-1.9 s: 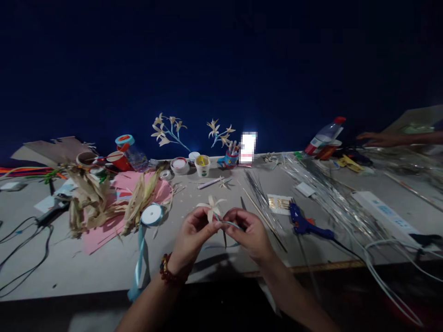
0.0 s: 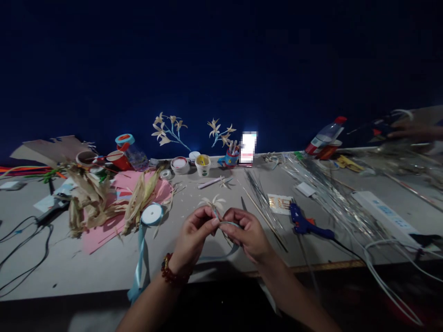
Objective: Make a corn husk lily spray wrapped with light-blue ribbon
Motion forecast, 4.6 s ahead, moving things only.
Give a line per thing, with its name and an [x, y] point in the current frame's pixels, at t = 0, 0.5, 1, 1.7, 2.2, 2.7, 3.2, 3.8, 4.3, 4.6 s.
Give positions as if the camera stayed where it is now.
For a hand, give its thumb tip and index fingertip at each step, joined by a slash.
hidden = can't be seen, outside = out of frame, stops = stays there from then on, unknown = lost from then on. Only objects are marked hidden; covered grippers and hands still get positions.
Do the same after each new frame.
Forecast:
light-blue ribbon: [227, 253] [220, 252] [205, 244] [220, 253] [215, 249] [215, 248] [217, 253] [215, 256] [212, 253] [216, 256]

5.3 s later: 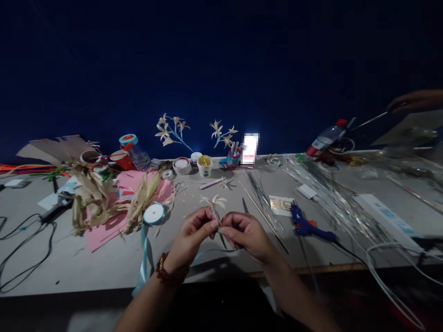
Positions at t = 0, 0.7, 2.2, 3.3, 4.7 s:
corn husk lily with stem: [215, 210] [213, 211] [216, 212] [216, 204] [209, 203]
light-blue ribbon: [217, 249] [206, 251] [218, 253] [212, 254] [209, 240]
left hand: [217, 221]/[216, 224] [218, 223]/[214, 226] [220, 226]/[216, 226] [219, 213]/[217, 213] [215, 212]/[210, 214]
right hand: [219, 229]/[223, 233] [219, 230]/[225, 230] [220, 234]/[225, 234] [218, 219]/[222, 220] [218, 219]/[218, 222]

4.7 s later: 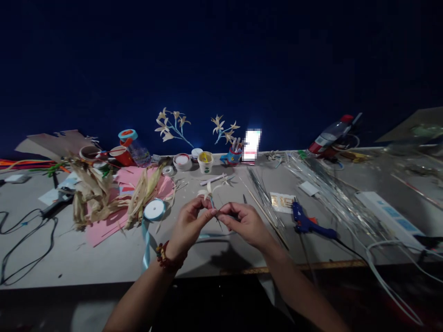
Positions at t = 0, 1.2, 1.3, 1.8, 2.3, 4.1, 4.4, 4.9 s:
corn husk lily with stem: [210, 200] [207, 207] [205, 209] [195, 234] [200, 234] [199, 220] [204, 220] [206, 219]
light-blue ribbon: [210, 237] [209, 233] [211, 234] [222, 245] [226, 257] [220, 235] [222, 232] [219, 227]
left hand: [217, 210]/[211, 211] [218, 217]/[219, 219] [217, 218]/[218, 220] [213, 229]/[217, 231] [216, 231]/[219, 232] [219, 219]/[220, 221] [219, 217]/[223, 219] [218, 216]/[222, 216]
right hand: [219, 216]/[219, 219] [227, 221]/[226, 223] [230, 224]/[227, 224] [234, 261]/[230, 255] [321, 236]/[318, 220] [318, 225]/[313, 216] [233, 238]/[243, 227] [224, 224]/[225, 223]

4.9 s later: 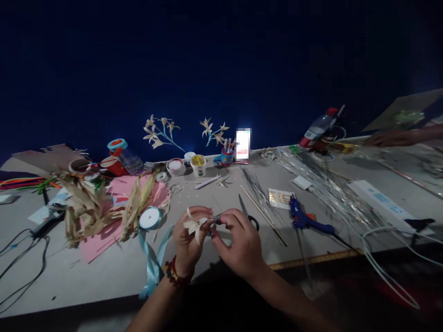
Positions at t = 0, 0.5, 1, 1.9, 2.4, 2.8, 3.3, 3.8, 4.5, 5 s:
corn husk lily with stem: [198, 224] [200, 226] [202, 216] [204, 216] [204, 217] [200, 218] [197, 219] [193, 219] [194, 220] [194, 227]
light-blue ribbon: [212, 231] [214, 230] [214, 236] [230, 251] [224, 263] [217, 272] [218, 255] [215, 243] [214, 239] [225, 240]
left hand: [210, 220]/[213, 219] [208, 220]/[213, 219] [212, 220]/[213, 222] [217, 229]/[217, 227] [214, 226]/[213, 229] [210, 228]/[208, 227] [209, 222]/[208, 223] [206, 218]/[204, 218] [209, 218]/[207, 217] [211, 223]/[213, 226]
right hand: [217, 228]/[218, 226] [219, 227]/[223, 228] [223, 223]/[220, 224] [220, 229]/[227, 225] [223, 234]/[219, 233] [222, 244]/[214, 240] [218, 231]/[219, 233] [222, 232]/[217, 235] [224, 233]/[215, 233] [233, 236]/[226, 233]

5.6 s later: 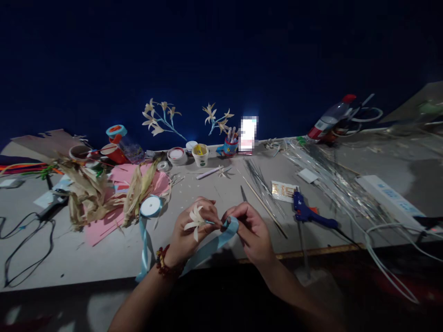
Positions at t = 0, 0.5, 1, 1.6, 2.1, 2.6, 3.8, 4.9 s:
corn husk lily with stem: [200, 221] [198, 219] [199, 217] [197, 211] [202, 219] [194, 216] [189, 240] [195, 226]
light-blue ribbon: [225, 236] [224, 240] [222, 239] [226, 235] [224, 237] [224, 234] [221, 246] [225, 245]
left hand: [218, 223]/[221, 226] [217, 226]/[223, 229] [216, 223]/[223, 228] [218, 223]/[222, 221] [217, 225]/[223, 224] [218, 224]/[219, 221] [211, 231]/[217, 232] [221, 229]/[223, 228]
right hand: [232, 219]/[232, 220] [226, 221]/[230, 223] [227, 224]/[230, 224] [232, 223]/[232, 222] [231, 224]/[233, 224] [231, 228]/[229, 225] [232, 243]/[227, 239] [234, 237]/[233, 236]

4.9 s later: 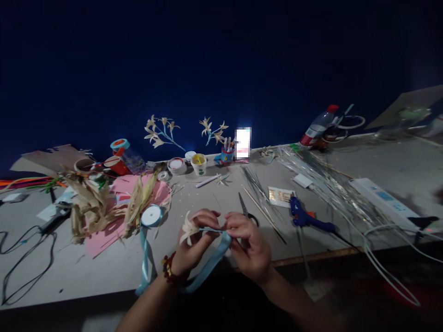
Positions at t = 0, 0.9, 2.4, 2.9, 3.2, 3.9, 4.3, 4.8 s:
corn husk lily with stem: [193, 230] [192, 228] [198, 216] [196, 219] [196, 219] [196, 220] [198, 217] [200, 218]
light-blue ribbon: [221, 247] [219, 243] [217, 233] [216, 234] [217, 231] [217, 232] [219, 230] [219, 229]
blue hot glue gun: [302, 217] [302, 217] [302, 217] [300, 214] [303, 208] [330, 200] [349, 206] [270, 250]
left hand: [217, 232]/[219, 231] [214, 227]/[217, 227] [217, 217]/[216, 218] stops
right hand: [229, 239]/[228, 238] [226, 231]/[224, 232] [306, 222]/[306, 207] [316, 224]/[305, 211] [316, 218]/[306, 206] [326, 201]/[316, 206] [330, 210]/[328, 213] [260, 253]/[258, 244]

